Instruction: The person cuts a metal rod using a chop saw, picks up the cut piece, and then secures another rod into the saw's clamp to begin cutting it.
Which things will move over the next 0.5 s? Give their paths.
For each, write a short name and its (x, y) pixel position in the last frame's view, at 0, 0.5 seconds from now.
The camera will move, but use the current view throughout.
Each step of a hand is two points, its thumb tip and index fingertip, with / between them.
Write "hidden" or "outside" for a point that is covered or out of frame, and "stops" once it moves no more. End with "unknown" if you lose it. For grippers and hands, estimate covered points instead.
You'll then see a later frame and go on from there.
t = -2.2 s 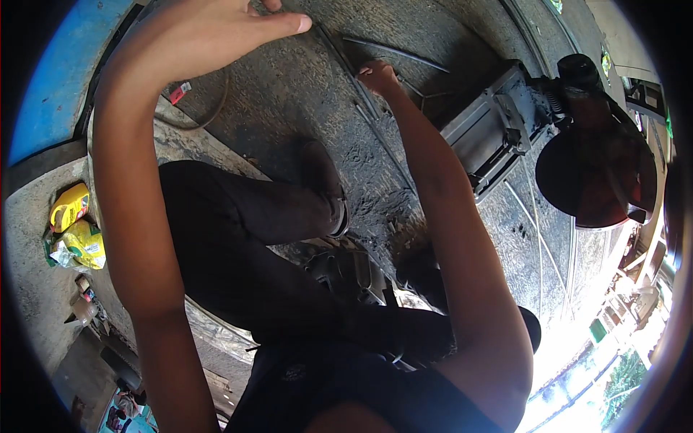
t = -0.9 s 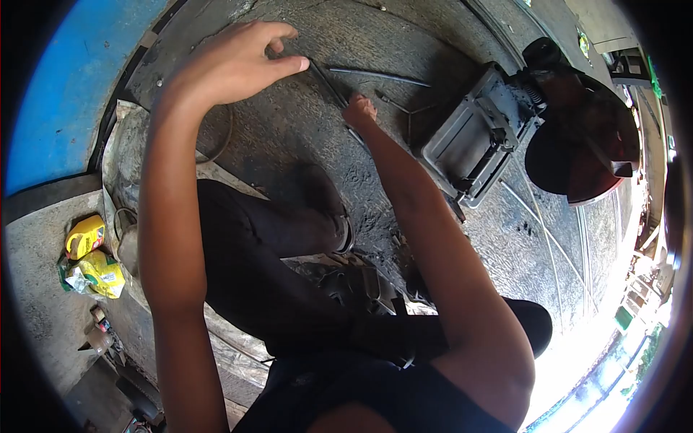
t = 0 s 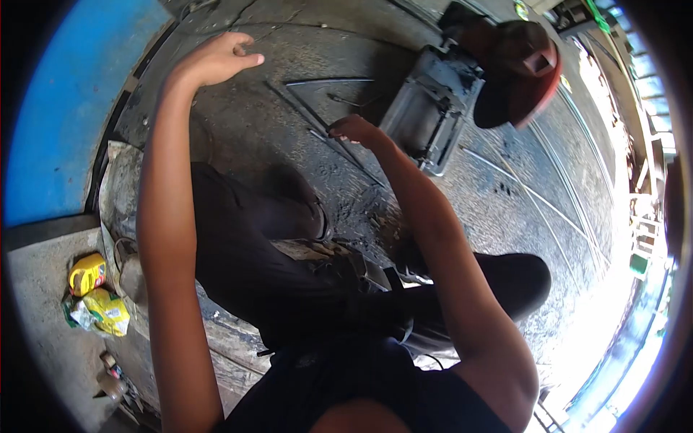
short dark metal rod: (323, 122) (365, 169)
left hand: (260, 58)/(247, 39) (317, 76)/(304, 44)
right hand: (331, 131)/(329, 131) (380, 181)/(379, 176)

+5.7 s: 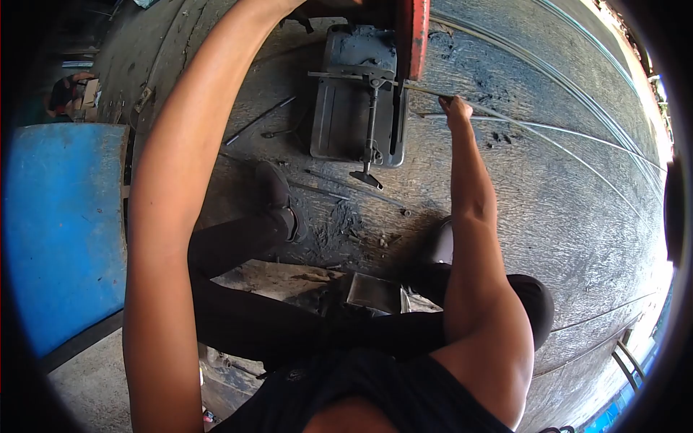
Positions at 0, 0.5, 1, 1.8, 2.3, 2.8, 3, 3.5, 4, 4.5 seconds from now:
long thin metal rod: hidden (512, 137) (512, 137) (512, 137) (512, 137) (500, 117) (495, 112) (463, 111) (433, 140) (433, 140)

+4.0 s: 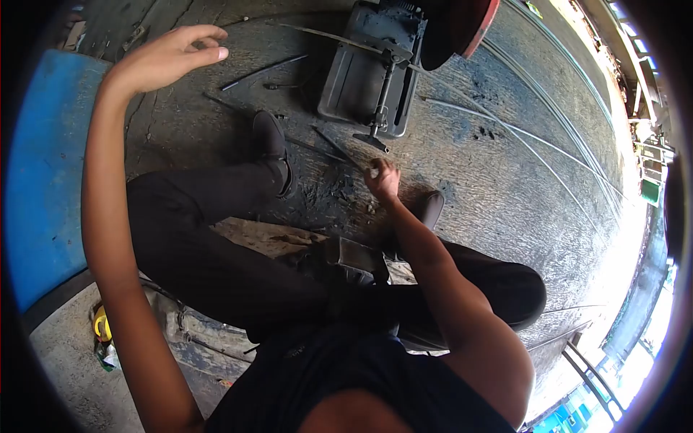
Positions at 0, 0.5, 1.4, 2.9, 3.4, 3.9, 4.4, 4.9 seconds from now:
short dark metal rod: (351, 159) (351, 159) (351, 159) (351, 159) (358, 170) (359, 177) (339, 38) (360, 43)
left hand: (221, 53)/(216, 36) (220, 56)/(215, 40) (226, 53)/(219, 42) (240, 51)/(231, 36) (237, 50)/(228, 36) (222, 48)/(217, 31) (209, 51)/(205, 35) (200, 60)/(199, 47)
right hand: (369, 169)/(373, 163) (358, 171)/(360, 162) (465, 92)/(455, 95) (362, 168)/(367, 160) (367, 179)/(368, 174) (365, 182)/(362, 181) (341, 44)/(341, 45) (355, 39)/(355, 35)

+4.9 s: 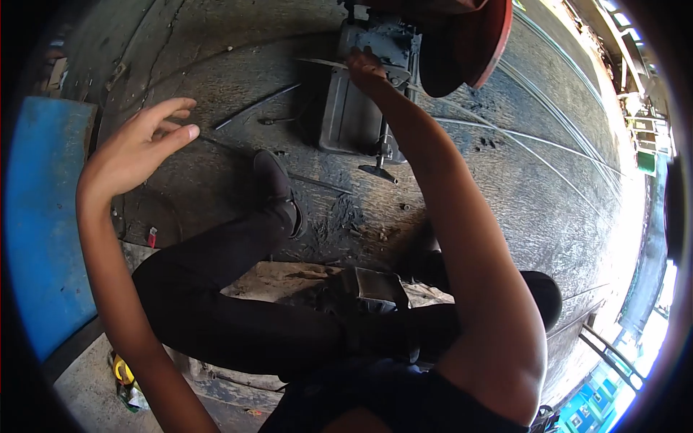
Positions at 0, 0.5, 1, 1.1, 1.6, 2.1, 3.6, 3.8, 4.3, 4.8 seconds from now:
short dark metal rod: (355, 68) (354, 68) (344, 66) (344, 67) (346, 65) (341, 67) (346, 67) (347, 67) (345, 66) (340, 62)
long thin metal rod: (494, 127) (489, 124) (474, 116) stops
left hand: (193, 128)/(188, 105) (198, 129)/(194, 104) (204, 130)/(199, 106) (203, 132)/(199, 110) (206, 130)/(202, 106) (209, 131)/(203, 107) (212, 131)/(207, 106) (215, 130)/(209, 105) stops
right hand: (350, 64)/(349, 60) (352, 71)/(349, 65) (349, 74)/(346, 68) (348, 73)/(344, 65) (340, 71)/(337, 67) (337, 74)/(334, 70) (338, 68)/(338, 61) (339, 68)/(338, 61) (340, 67)/(338, 61) (330, 67)/(331, 55)

